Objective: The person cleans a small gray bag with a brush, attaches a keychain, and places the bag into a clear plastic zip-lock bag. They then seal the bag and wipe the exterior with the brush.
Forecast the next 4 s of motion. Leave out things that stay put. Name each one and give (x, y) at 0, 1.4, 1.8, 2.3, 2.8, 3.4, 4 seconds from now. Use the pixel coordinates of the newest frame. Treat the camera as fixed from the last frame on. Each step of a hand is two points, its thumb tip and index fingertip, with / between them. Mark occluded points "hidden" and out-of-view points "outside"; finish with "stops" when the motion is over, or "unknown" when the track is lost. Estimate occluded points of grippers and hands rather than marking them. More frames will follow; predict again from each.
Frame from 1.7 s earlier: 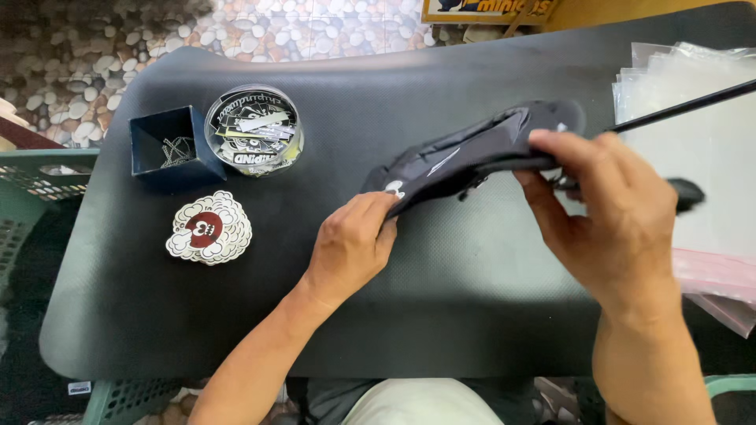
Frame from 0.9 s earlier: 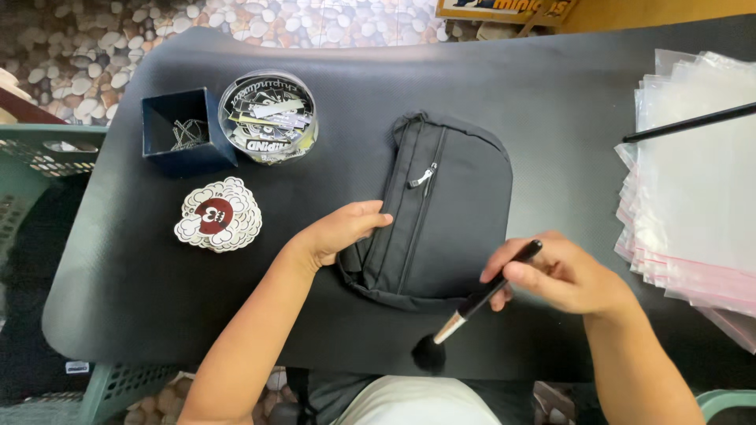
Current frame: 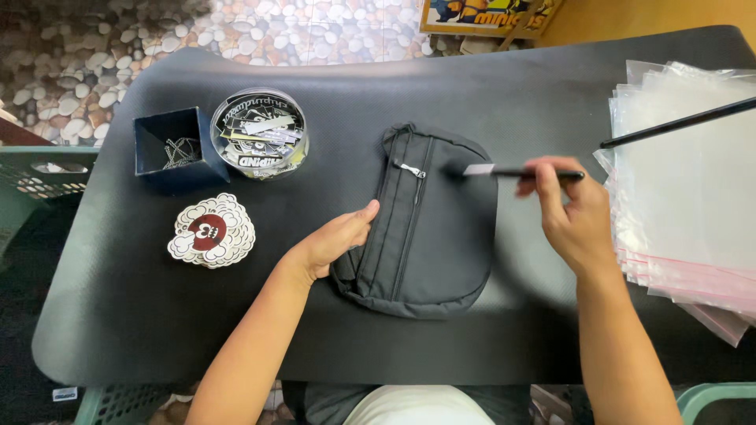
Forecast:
small gray bag with skull tag: (423, 222) (428, 218) (429, 218) (464, 120) (455, 254) (439, 245) (443, 244)
black makeup brush: (510, 172) (453, 228) (504, 255) (622, 243) (630, 232) (525, 187) (552, 221)
left hand: (378, 202)/(380, 212) (364, 190)/(370, 210) (389, 234)/(375, 211) (418, 196)/(437, 188) (402, 208)/(406, 227) (391, 193)/(402, 174) (465, 261)/(429, 236)
right hand: (542, 168)/(527, 170) (481, 238)/(465, 226) (541, 242)/(525, 248) (714, 257)/(660, 252) (704, 253)/(665, 243) (556, 197)/(546, 188) (605, 219)/(580, 220)

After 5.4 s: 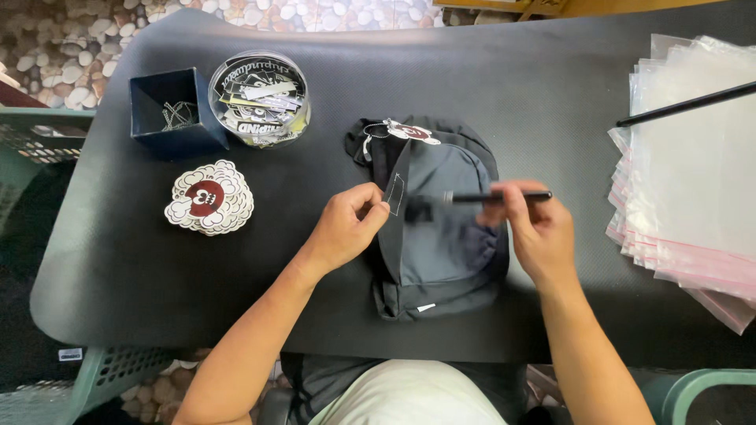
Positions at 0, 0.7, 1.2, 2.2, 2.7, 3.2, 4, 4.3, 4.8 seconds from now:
black makeup brush: (478, 198) (551, 197) (461, 182) (533, 133) (550, 251) (581, 225) (472, 213) (462, 239) (465, 221)
left hand: (386, 206)/(373, 222) (432, 284)/(418, 264) (418, 328)/(407, 319) (404, 175)/(402, 146) (410, 190)/(409, 157) (405, 229)/(405, 197) (379, 269)/(374, 238) (378, 266)/(374, 240) (379, 267)/(375, 246)
right hand: (505, 190)/(492, 190) (609, 190)/(576, 197) (494, 175)/(480, 181) (561, 120)/(551, 132) (583, 208)/(558, 234) (616, 229)/(601, 234) (503, 211)/(489, 211) (496, 222)/(483, 231) (494, 206)/(485, 217)

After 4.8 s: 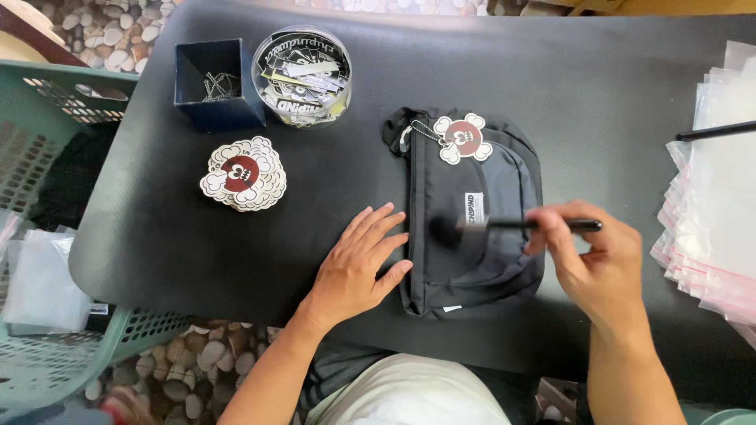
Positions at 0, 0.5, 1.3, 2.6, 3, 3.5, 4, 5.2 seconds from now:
black makeup brush: (514, 226) (483, 211) (638, 201) (641, 185) stops
clear zip-lock bag: hidden hidden hidden (696, 244) (511, 219) (507, 233) (487, 164) (473, 163)
left hand: (410, 262)/(407, 240) (416, 266)/(407, 235) (423, 276)/(415, 238) (411, 257)/(406, 229) (421, 214)/(406, 193) (453, 205)/(429, 214) (425, 115)/(413, 129) (415, 94)/(420, 112)
right hand: (544, 212)/(531, 223) (497, 231)/(493, 218) (629, 254)/(640, 238) (586, 212)/(587, 204) (428, 294)/(411, 280) (433, 318)/(409, 301) (490, 302)/(494, 252) (549, 220)/(565, 189)

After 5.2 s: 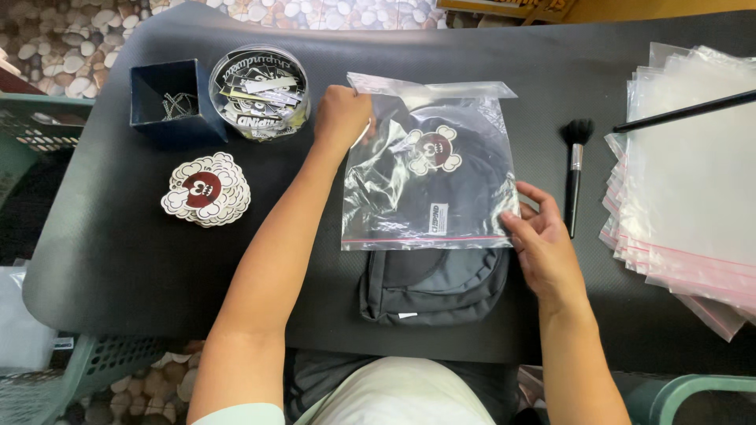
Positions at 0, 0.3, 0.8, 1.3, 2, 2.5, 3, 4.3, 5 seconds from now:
small gray bag with skull tag: (437, 227) (437, 227) (437, 227) (447, 239) (511, 275) (512, 278) (523, 289) (476, 293) (442, 226)
clear zip-lock bag: (430, 165) (438, 178) (439, 165) (425, 150) (427, 147) (424, 142) (425, 118) (434, 123) (447, 142)
left hand: (370, 104)/(377, 120) (382, 102)/(357, 103) (419, 78)/(430, 98) (420, 94)/(410, 76) (433, 115)/(422, 95) (398, 232)/(395, 223) (414, 149)/(404, 155) (438, 174)/(428, 183) (438, 197)/(431, 203)
right hand: (504, 214)/(517, 184) (512, 233)/(531, 197) (511, 231)/(526, 197) (514, 249)/(531, 209) (556, 278)/(574, 253) (561, 280)/(580, 249) (572, 292)/(593, 266) (526, 289)/(537, 256) (498, 262)/(515, 226)

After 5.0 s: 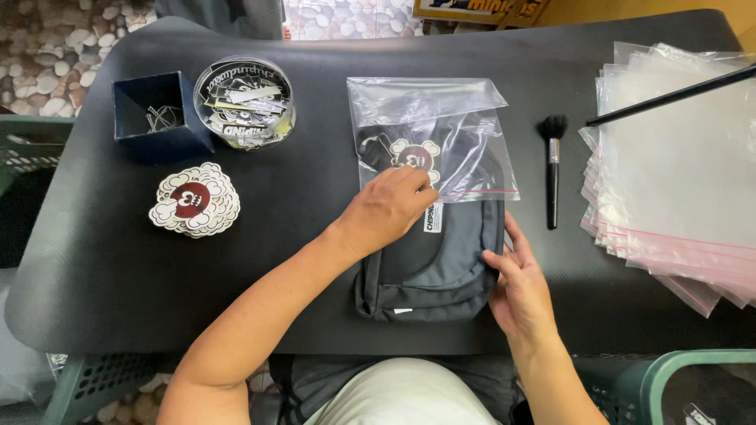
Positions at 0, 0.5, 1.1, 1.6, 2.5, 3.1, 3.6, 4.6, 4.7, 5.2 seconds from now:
small gray bag with skull tag: (432, 222) (434, 209) (434, 207) (432, 195) (426, 202) (432, 171) (425, 160) (422, 140) (418, 141) (419, 146)
clear zip-lock bag: (431, 142) (431, 143) (430, 124) (426, 124) (426, 151) (430, 146) (427, 153) (424, 146) (421, 148) (417, 157)
left hand: (426, 196)/(420, 202) (424, 208)/(414, 184) (400, 66)/(385, 49) (413, 221)/(414, 184) (388, 233)/(395, 217) (369, 232)/(368, 227) (376, 236)/(377, 233) (366, 239)/(385, 224) (367, 244)/(385, 229) (348, 252)/(367, 237)
right hand: (487, 255)/(502, 220) (490, 243)/(515, 210) (487, 246)/(511, 209) (496, 247)/(509, 220) (463, 293)/(461, 274) (479, 234)/(485, 235) (452, 241)/(478, 200) (492, 220)/(507, 194) (498, 220)/(506, 198) (516, 243)/(502, 230)

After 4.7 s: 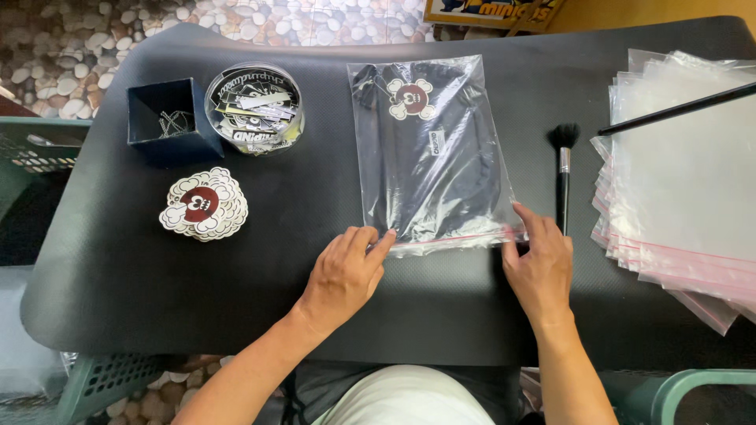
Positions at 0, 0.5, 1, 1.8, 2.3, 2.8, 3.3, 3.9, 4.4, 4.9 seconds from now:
clear zip-lock bag: (430, 156) (426, 165) (416, 164) (407, 160) (402, 160) (400, 160) (405, 161) (422, 163) (431, 159) (433, 166)
black and white logo sticker: hidden hidden hidden hidden (244, 95) (243, 101) (261, 79) (415, 285) (441, 188) (443, 188)
left hand: (373, 252)/(392, 237) (354, 259)/(374, 245) (365, 257)/(369, 243) (365, 257)/(367, 243) (358, 255)/(364, 242) (356, 254)/(363, 243) (361, 253)/(363, 245) (398, 237)/(399, 231) (412, 232)/(411, 229) (385, 254)/(394, 246)
right hand: (507, 229)/(515, 208) (525, 254)/(511, 240) (293, 124)/(293, 119) (276, 122)/(275, 108) (272, 82)/(266, 84) (271, 101)/(263, 100) (267, 79)/(270, 67) (430, 294)/(417, 288) (428, 217)/(451, 172) (468, 286)/(458, 274)

